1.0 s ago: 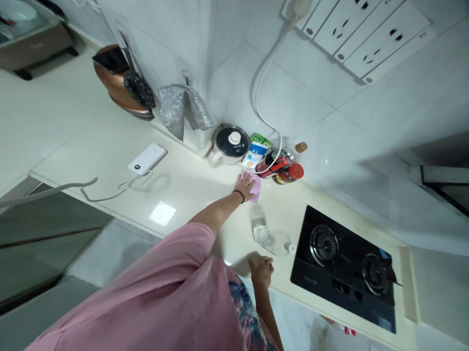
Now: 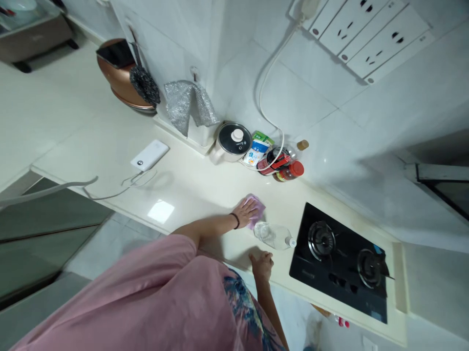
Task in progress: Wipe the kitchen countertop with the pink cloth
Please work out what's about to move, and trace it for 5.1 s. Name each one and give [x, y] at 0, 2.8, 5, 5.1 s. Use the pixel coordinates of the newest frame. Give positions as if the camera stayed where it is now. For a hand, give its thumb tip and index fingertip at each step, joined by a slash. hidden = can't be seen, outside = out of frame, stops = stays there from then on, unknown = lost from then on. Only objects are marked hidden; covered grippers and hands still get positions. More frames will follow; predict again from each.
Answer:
pink cloth: [253, 211] [227, 217] [187, 203] [219, 223]
left hand: [251, 222]/[257, 212] [226, 230]/[230, 213] [194, 213]/[190, 197] [217, 238]/[223, 221]
right hand: [253, 255]/[263, 253] [252, 251]/[261, 254] [253, 253]/[263, 252] [249, 250]/[259, 244]

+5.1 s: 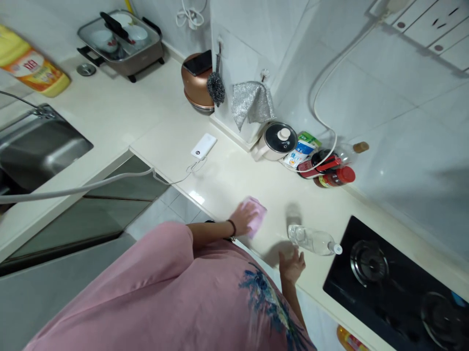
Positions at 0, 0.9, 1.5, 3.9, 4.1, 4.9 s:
pink cloth: [254, 216] [224, 165] [234, 178] [231, 202] [237, 185] [223, 194]
left hand: [251, 230]/[257, 216] [231, 173]/[229, 162] [239, 187]/[237, 172] [230, 214]/[234, 197] [241, 196]/[241, 180] [226, 205]/[225, 189]

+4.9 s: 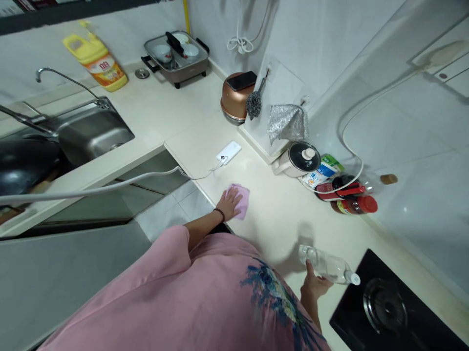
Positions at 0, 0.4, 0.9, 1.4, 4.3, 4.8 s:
pink cloth: [238, 200] [227, 188] [228, 191] [228, 190] [254, 171] [239, 200]
clear plastic bottle with white cap: [328, 262] [328, 261] [266, 229] [274, 227] [314, 254] [314, 254]
left hand: [240, 211]/[241, 196] [231, 196]/[230, 183] [230, 199]/[231, 187] [229, 197]/[231, 187] [258, 182]/[257, 175] [240, 211]/[243, 196]

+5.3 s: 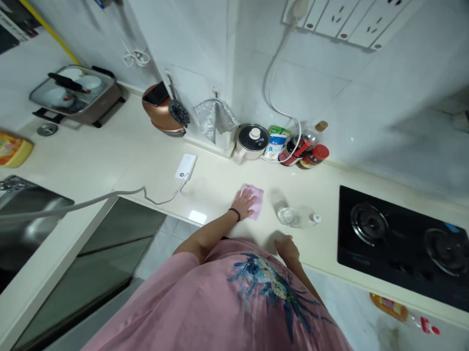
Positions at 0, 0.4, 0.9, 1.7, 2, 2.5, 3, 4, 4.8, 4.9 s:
pink cloth: [252, 201] [209, 179] [264, 183] [221, 183] [255, 223] [219, 209] [224, 218] [207, 197] [271, 182] [272, 180]
left hand: [252, 212]/[254, 198] [217, 184]/[206, 175] [266, 194]/[267, 180] [226, 191]/[221, 178] [254, 235]/[259, 218] [223, 221]/[221, 205] [228, 227]/[225, 211] [213, 206]/[207, 193] [272, 194]/[273, 180] [275, 191]/[275, 177]

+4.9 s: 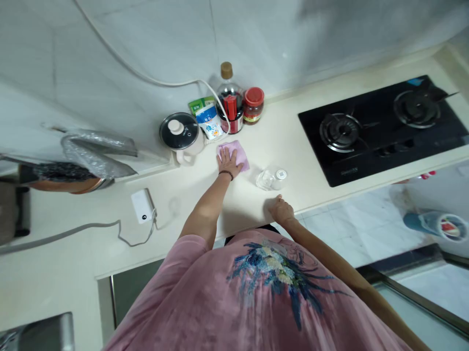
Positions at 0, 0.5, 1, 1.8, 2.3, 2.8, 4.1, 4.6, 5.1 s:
pink cloth: [233, 156] [239, 192] [172, 222] [185, 212] [192, 206] [251, 186] [262, 181] [258, 145] [243, 148]
clear plastic bottle with white cap: [271, 178] [271, 178] [271, 179] [240, 197] [280, 177] [297, 176] stops
left hand: [242, 165]/[234, 151] [247, 203]/[242, 187] [182, 222]/[166, 221] unknown
right hand: [270, 208]/[278, 196] [271, 208]/[280, 195] [266, 192]/[281, 172] [247, 206]/[244, 189] [273, 186]/[285, 168] unknown

